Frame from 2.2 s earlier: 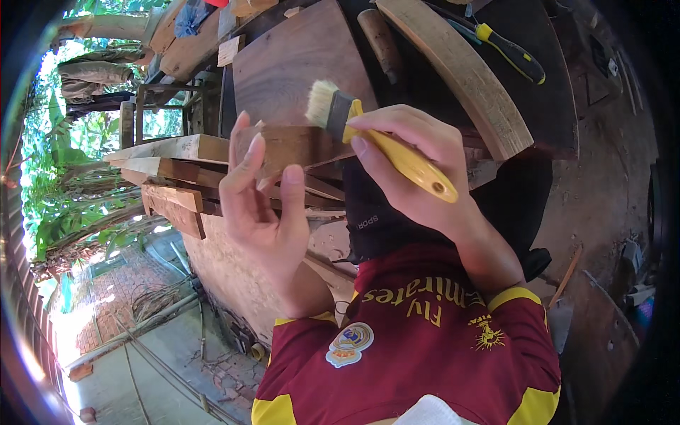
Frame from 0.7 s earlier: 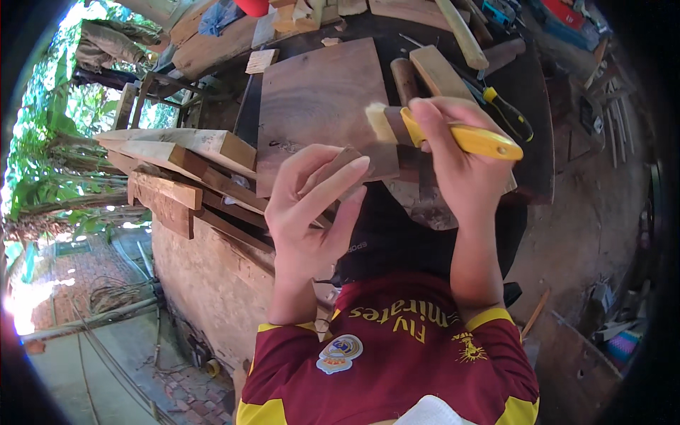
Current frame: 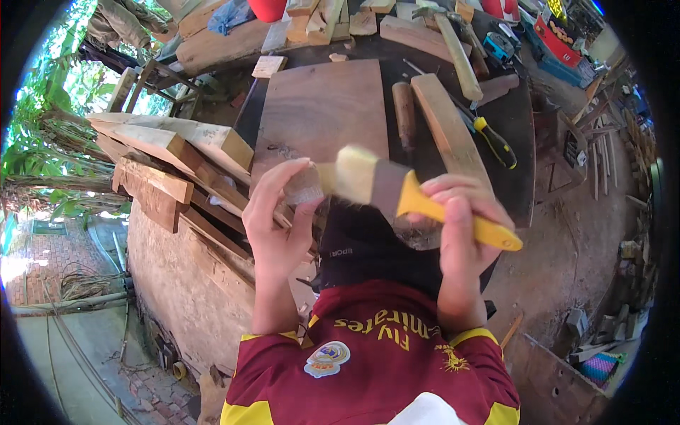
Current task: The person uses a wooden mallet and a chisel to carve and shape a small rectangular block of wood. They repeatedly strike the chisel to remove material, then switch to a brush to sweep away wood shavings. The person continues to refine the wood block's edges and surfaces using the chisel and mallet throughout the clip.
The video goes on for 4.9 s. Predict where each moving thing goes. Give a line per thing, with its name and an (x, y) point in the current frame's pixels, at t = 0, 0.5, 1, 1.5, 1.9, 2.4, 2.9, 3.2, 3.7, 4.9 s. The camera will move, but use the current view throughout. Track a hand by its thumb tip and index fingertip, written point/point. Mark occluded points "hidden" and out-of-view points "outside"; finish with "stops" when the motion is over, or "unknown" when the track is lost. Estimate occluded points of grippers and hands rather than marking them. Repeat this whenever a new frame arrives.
yellow-handled paintbrush: (416, 198) (401, 214) (397, 205) (401, 184) (380, 185) (432, 190) (429, 168) (406, 140) (354, 132) (300, 54)
narrow wooden block: (310, 183) (319, 189) (313, 188) (324, 163) (321, 165) (332, 178) (287, 172) (250, 175) (240, 194) (220, 237)
left hand: (311, 194)/(296, 161) (312, 204)/(299, 172) (318, 202)/(267, 170) (321, 188)/(291, 146) (319, 188)/(284, 152) (329, 202)/(293, 164) (282, 204)/(246, 185) (253, 209)/(222, 201) (246, 227)/(229, 233) (222, 259)/(197, 264)
right hand: (440, 194)/(433, 192) (400, 213)/(415, 220) (391, 212)/(407, 213) (400, 206)/(406, 191) (385, 215)/(384, 197) (444, 223)/(443, 210) (432, 179)/(434, 165) (411, 148)/(411, 131) (363, 135)/(361, 121) (295, 57)/(301, 54)

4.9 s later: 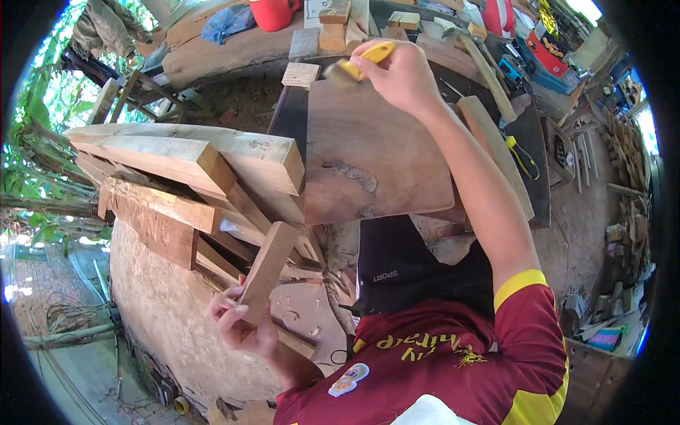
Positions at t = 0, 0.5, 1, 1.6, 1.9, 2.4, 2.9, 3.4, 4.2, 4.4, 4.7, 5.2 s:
yellow-handled paintbrush: (357, 64) (369, 117) (539, 133) (566, 224) (571, 227) (571, 239) (565, 218) (575, 233) (569, 208) (569, 220) (566, 242) (565, 216)
narrow wooden block: (267, 272) (299, 258) (348, 228) (384, 154) (393, 75) (426, 56) (424, 70) stops
small pale ridged wood offcut: (301, 74) (301, 74) (301, 74) (301, 74) (301, 74) (301, 74) (301, 74) (301, 74) (301, 74) (306, 73) (287, 57) hidden
left hand: (270, 297)/(241, 307) (300, 288)/(273, 294) (343, 274)/(338, 282) (360, 178)/(369, 171) (367, 89)/(366, 65) (401, 56)/(407, 44) (374, 72)/(365, 58) (371, 63)/(377, 57) (268, 70)/(245, 60) (300, 79)/(270, 74) (287, 84)/(269, 80) (266, 107)/(264, 100)
right hand: (354, 66)/(356, 63) (374, 97)/(372, 96) (561, 143)/(551, 132) (577, 237)/(575, 228) (579, 240)/(578, 231) (578, 250)/(578, 243) (573, 228)/(571, 220) (582, 242)/(581, 235) (578, 215)/(576, 207) (578, 227)/(577, 220) (573, 248)/(573, 241) (572, 225)/(571, 216)

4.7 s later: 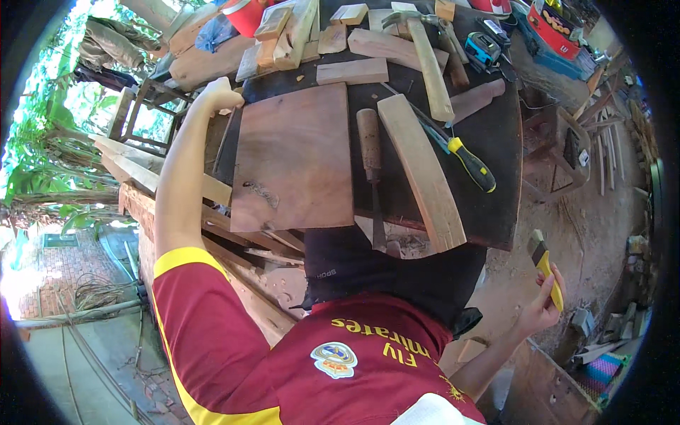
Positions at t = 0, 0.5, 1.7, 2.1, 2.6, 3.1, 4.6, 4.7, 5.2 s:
yellow-handled paintbrush: (545, 267) (540, 237) (550, 238) (536, 233) (499, 219) (359, 190) (360, 153) stops
flat rectangular wood piece: (249, 63) (249, 63) (234, 65) (231, 98) (296, 257) (265, 198) (319, 209) (315, 206) (296, 195)
wooden-handled chisel: (373, 173) (373, 173) (373, 173) (373, 173) (373, 173) (373, 173) (390, 186) (387, 202) (402, 241)
left hand: (239, 103)/(229, 100) (222, 127)/(224, 120) (228, 69)/(222, 72) (198, 114)/(209, 110) (301, 295)/(312, 246) (283, 210)/(279, 194) (333, 236)/(319, 196) (335, 232)/(311, 191) (322, 211)/(282, 181)
right hand: (553, 276)/(556, 267) (549, 250)/(551, 237) (555, 251)/(559, 239) (543, 246)/(547, 233) (511, 264)/(516, 235) (382, 215)/(382, 199) (411, 227)/(411, 192) (406, 240)/(423, 194) (381, 285)/(414, 222)

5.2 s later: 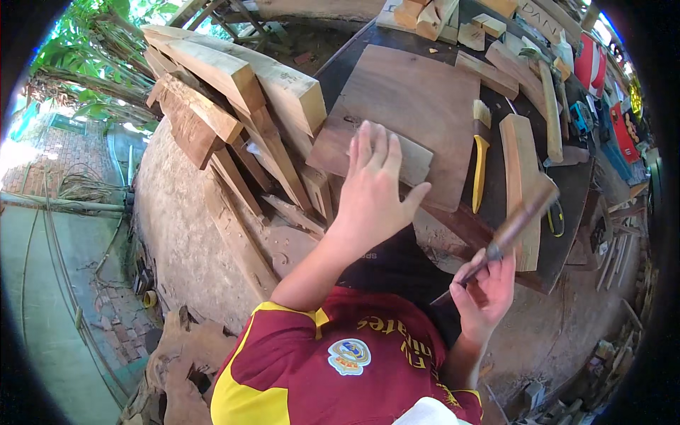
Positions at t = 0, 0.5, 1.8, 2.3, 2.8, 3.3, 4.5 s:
flat rectangular wood piece: (397, 156) (363, 131) (359, 128) (371, 140) (386, 103) (373, 135) (361, 125)
wooden-handled chisel: (497, 246) (480, 287) (431, 162) (496, 197) (541, 260) (514, 238) (503, 224)
left hand: (420, 185)/(392, 134) (394, 166)/(376, 137) (366, 172)/(361, 146) (366, 166)/(358, 137) (362, 126)/(361, 115) (365, 153)/(358, 133) (385, 160)/(407, 130)
right hand: (455, 284)/(500, 234) (479, 303)/(488, 292) (465, 173)/(479, 167) (543, 212)/(532, 199) (573, 292)/(566, 264) (548, 289)/(546, 254) (566, 273)/(542, 222)

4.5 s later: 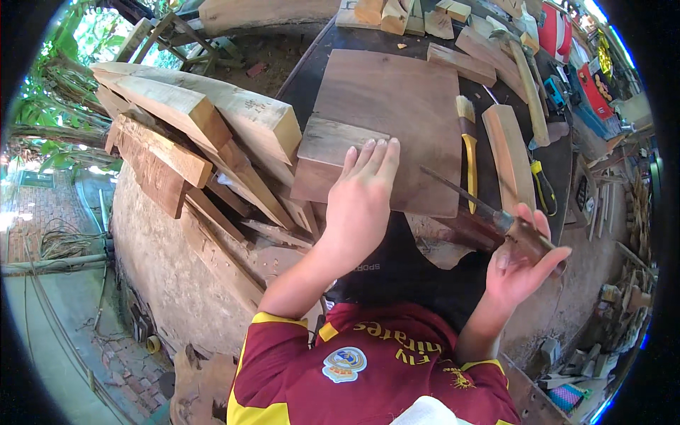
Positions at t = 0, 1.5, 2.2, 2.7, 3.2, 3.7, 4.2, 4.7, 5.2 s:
wooden-handled chisel: (503, 221) (476, 176) (464, 186) (467, 164) (508, 140) (461, 121) (470, 135) (467, 141) (473, 148)
long wooden beam mallet: (512, 168) (512, 168) (512, 168) (512, 168) (511, 172) (511, 176) (620, 234) (642, 271) (638, 267)
left hand: (372, 177)/(391, 141) (341, 181)/(335, 164) (339, 184)/(333, 166) (340, 181)/(334, 166) (504, 159)/(496, 122) (487, 138)/(477, 128) (494, 144)/(487, 131) (498, 149)/(491, 131) (502, 156)/(494, 141)
right hand: (567, 255)/(540, 212) (529, 187)/(544, 175) (516, 191)/(532, 183) (506, 159)/(530, 152) (496, 131)/(519, 120) (504, 219)/(536, 194) (570, 272)/(607, 246) (618, 258)/(644, 272) (607, 243)/(642, 262)

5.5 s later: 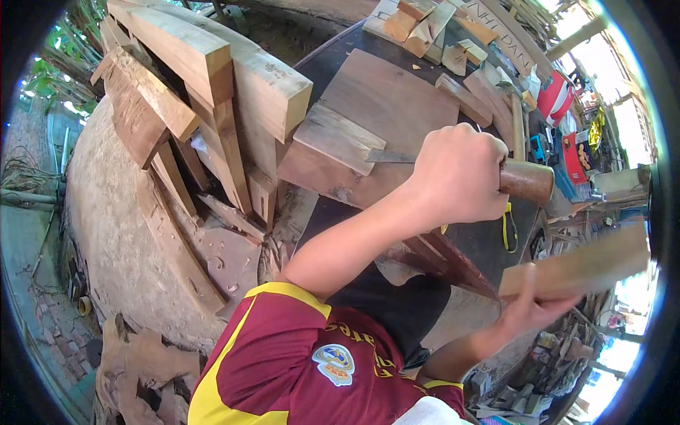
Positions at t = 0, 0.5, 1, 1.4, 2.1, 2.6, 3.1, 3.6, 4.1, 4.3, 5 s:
wooden-handled chisel: (465, 171) (461, 177) (457, 175) (451, 180) (362, 108) (445, 153) (461, 192) (470, 194) (470, 193) (466, 190) (455, 193)
long wooden beam mallet: (576, 270) (564, 305) (548, 253) (524, 235) (492, 279) (516, 292) (583, 327) (605, 340) (582, 296) (538, 240) (550, 304)
left hand: (489, 184)/(485, 172) (484, 191)/(479, 180) (480, 191)/(476, 179) (471, 196)/(471, 183) (403, 106)/(369, 116) (478, 171)/(467, 166) (487, 206)/(483, 195) (494, 216)/(491, 198) (498, 216)/(493, 201) (490, 210)/(488, 196) (477, 213)/(474, 203)
right hand: (535, 268)/(578, 276) (539, 273)/(566, 293) (494, 268)/(537, 271) (483, 267)/(530, 268) (454, 291)/(492, 291) (480, 298)/(517, 302) (564, 310)/(590, 327) (597, 326)/(614, 339) (548, 277)/(578, 286) (507, 269)/(551, 266) (508, 285)/(545, 295)

